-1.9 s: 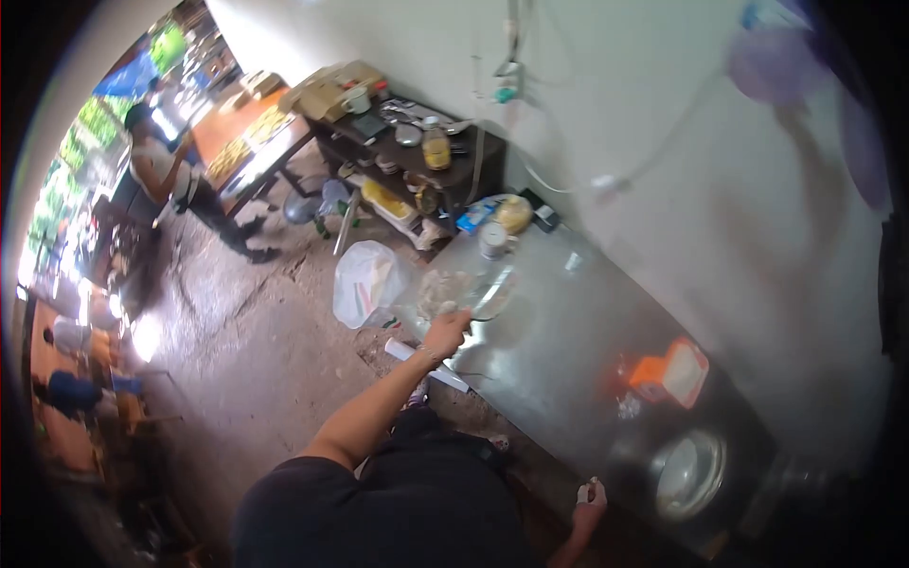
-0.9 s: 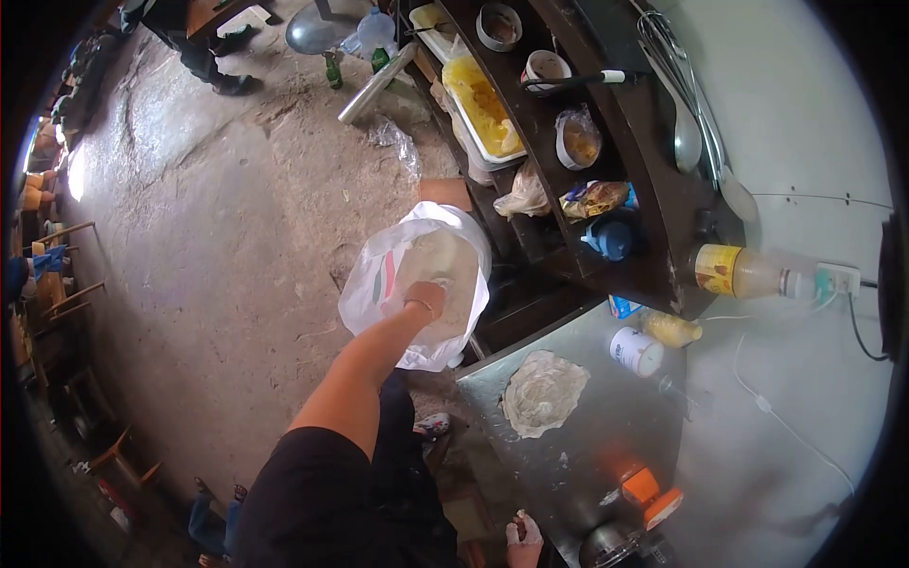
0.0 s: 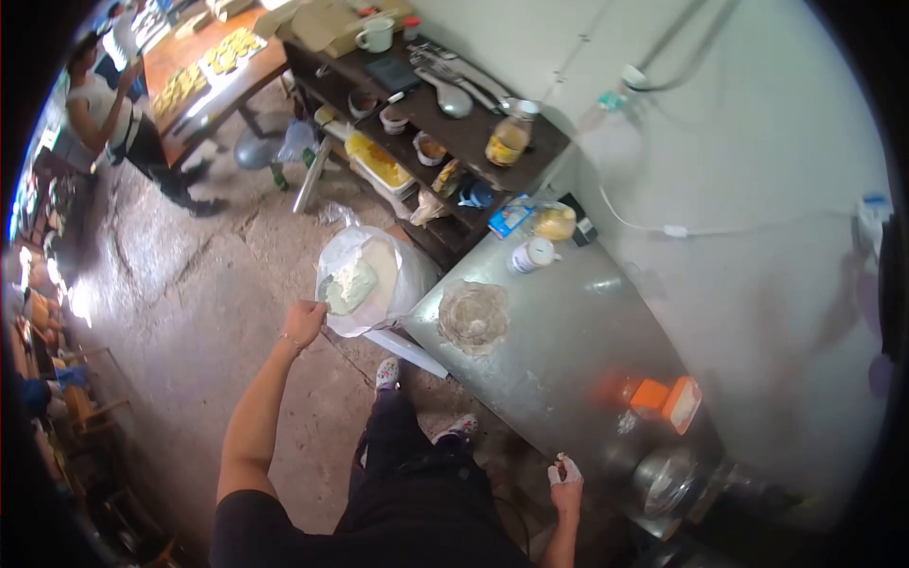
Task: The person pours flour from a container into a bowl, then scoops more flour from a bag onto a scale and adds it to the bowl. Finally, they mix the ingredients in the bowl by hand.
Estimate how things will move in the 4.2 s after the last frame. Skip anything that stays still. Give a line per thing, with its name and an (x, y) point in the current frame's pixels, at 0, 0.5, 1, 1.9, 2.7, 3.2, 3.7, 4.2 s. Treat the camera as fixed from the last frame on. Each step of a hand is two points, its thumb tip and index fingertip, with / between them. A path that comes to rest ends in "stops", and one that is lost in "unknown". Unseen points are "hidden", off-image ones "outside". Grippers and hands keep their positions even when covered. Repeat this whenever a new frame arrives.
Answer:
metal flour scoop: (348, 287) (546, 372) (691, 420) (692, 407) (690, 407) (699, 414) (698, 417) (690, 410)
left hand: (324, 304)/(321, 322) (508, 380)/(489, 398) (680, 417)/(663, 425) (700, 391)/(694, 392) (696, 394)/(689, 394) (705, 404)/(699, 401) (704, 407)/(697, 406) (689, 404)/(671, 405)
right hand: (552, 469)/(560, 458) (572, 511)/(582, 504) (559, 540)/(566, 537) (545, 547)/(550, 544) (550, 543)/(554, 540) (557, 535)/(561, 531) (554, 536)/(559, 532) (557, 530)/(563, 526)

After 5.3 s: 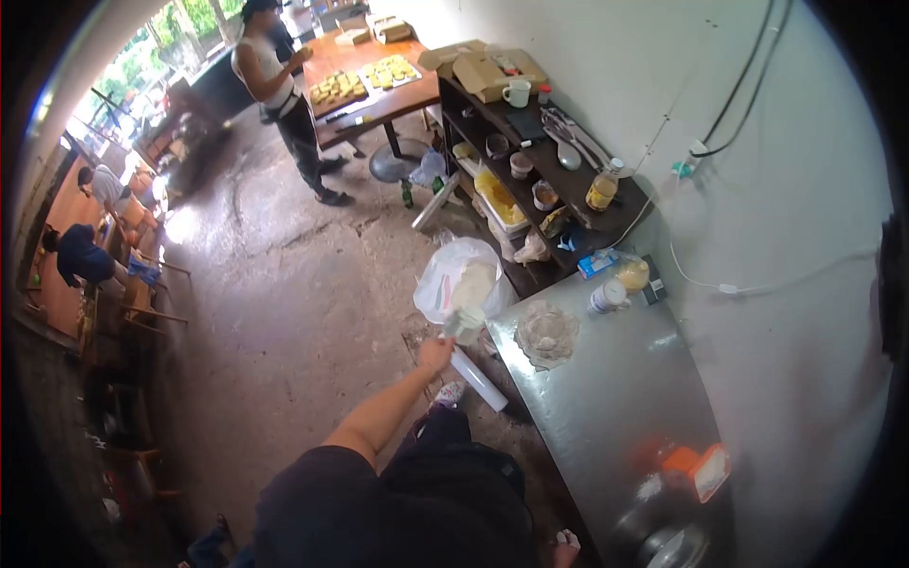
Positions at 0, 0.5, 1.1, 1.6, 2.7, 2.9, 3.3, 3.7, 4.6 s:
metal flour scoop: (462, 322) (477, 279) hidden hidden hidden hidden hidden hidden hidden
square orange scale tray: (710, 473) (710, 473) (710, 473) (710, 472) (723, 501) (720, 523) (704, 542) (699, 540) (688, 564)
left hand: (454, 338)/(450, 351) (462, 274)/(455, 285) (673, 456)/(670, 450) (702, 463)/(696, 461) (721, 485)/(716, 485) (720, 508)/(715, 508) (701, 541)/(703, 534) (690, 543)/(701, 529) (686, 551)/(700, 558)
right hand: (558, 535)/(563, 531) (529, 547)/(533, 544) (486, 560)/(489, 557) outside (456, 558)/(454, 552) (458, 559)/(458, 553) (448, 545)/(449, 542) (451, 548)/(450, 546) (461, 557)/(464, 552)

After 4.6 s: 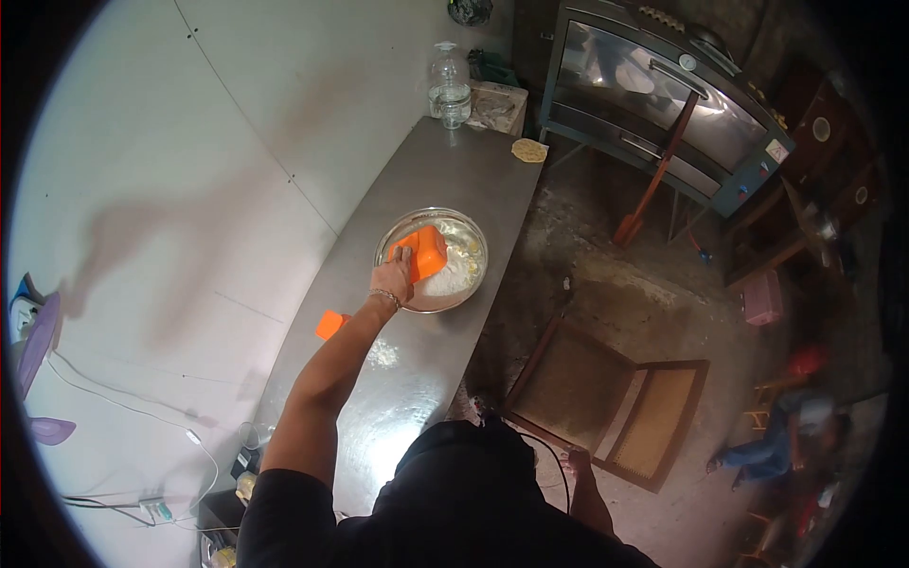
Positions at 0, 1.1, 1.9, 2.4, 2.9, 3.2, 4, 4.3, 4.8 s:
square orange scale tray: (420, 254) (404, 253) (282, 330) (303, 450) (280, 403) (277, 394) stops
left hand: (405, 282)/(404, 249) (401, 279)/(382, 255) (294, 363)/(295, 343) (318, 461)/(327, 454) (292, 410)/(301, 407) (286, 403)/(297, 400) (278, 415)/(288, 411) (276, 420)/(287, 416) (291, 412)/(304, 404)
right hand: (569, 447)/(564, 447) (565, 444)/(557, 448) (551, 367)/(550, 368) (516, 354)/(515, 354) (559, 399)/(559, 392) (579, 430)/(575, 423) (550, 409)/(553, 402) stops

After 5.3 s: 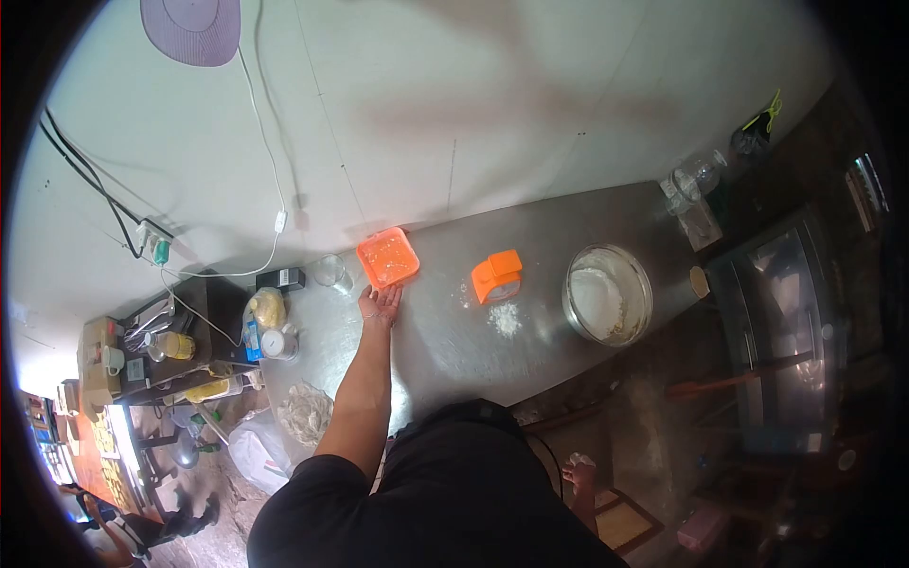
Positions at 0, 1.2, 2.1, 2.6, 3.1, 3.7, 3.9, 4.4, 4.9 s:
square orange scale tray: (388, 258) (400, 302) (381, 270) (373, 262) stops
orange kitchen scale base: (497, 277) (497, 277) (497, 277) (497, 277) (497, 277) (471, 258) (449, 246) (419, 239) (413, 238)
left hand: (369, 285)/(377, 288) (447, 324)/(440, 302) (402, 318)/(392, 293) (399, 311)/(387, 286) (511, 331)/(526, 303) (493, 288)/(502, 264) (468, 283)/(474, 256) (448, 267)/(446, 246) (453, 268)/(447, 246)

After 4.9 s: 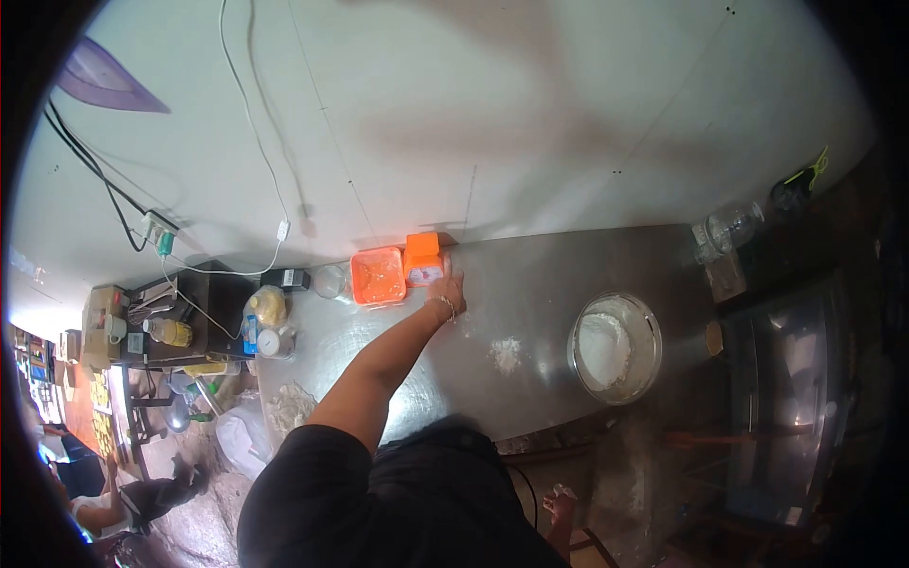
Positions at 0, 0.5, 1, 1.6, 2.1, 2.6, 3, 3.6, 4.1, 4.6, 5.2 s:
left hand: (458, 298)/(456, 273) (402, 387)/(394, 362) (421, 395)/(412, 372) (479, 393)/(465, 375) (509, 405)/(498, 387) (585, 398)/(579, 367) (580, 392)/(573, 364) (594, 398)/(572, 360) stops
right hand: (557, 487)/(556, 486) (570, 478)/(570, 477) (607, 424)/(613, 413) (621, 366)/(625, 352) (616, 378)/(622, 361) (582, 356)/(578, 344) (605, 357)/(597, 337) (613, 367)/(603, 353) (605, 376)/(593, 364) (587, 346)/(580, 331) (598, 384)/(582, 381)

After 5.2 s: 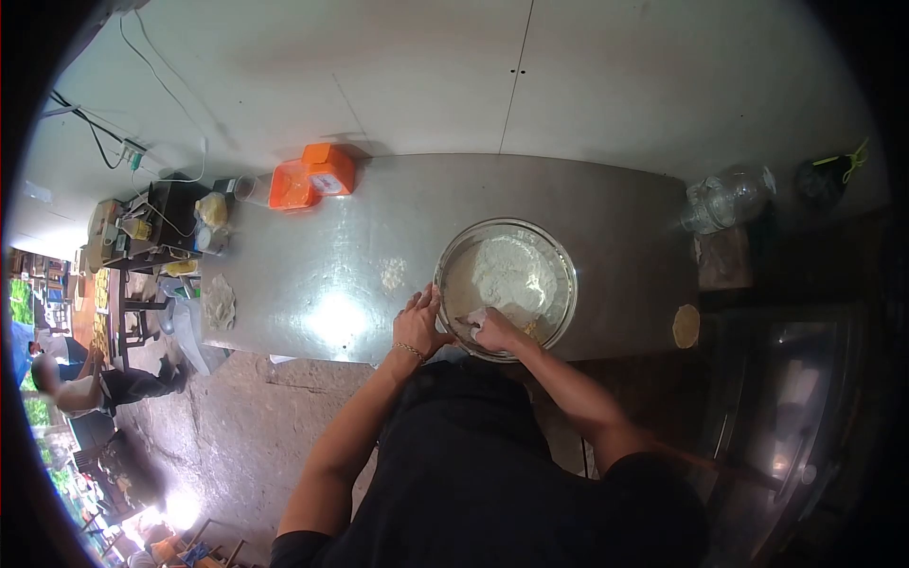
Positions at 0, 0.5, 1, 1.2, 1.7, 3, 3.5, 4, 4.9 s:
right hand: (474, 329)/(457, 320) (488, 337)/(474, 332) (493, 339)/(481, 336) (489, 337)/(481, 334) (498, 344)/(482, 340) (517, 275)/(525, 247) (463, 305)/(455, 287) (511, 294)/(505, 274) (512, 283)/(513, 258)

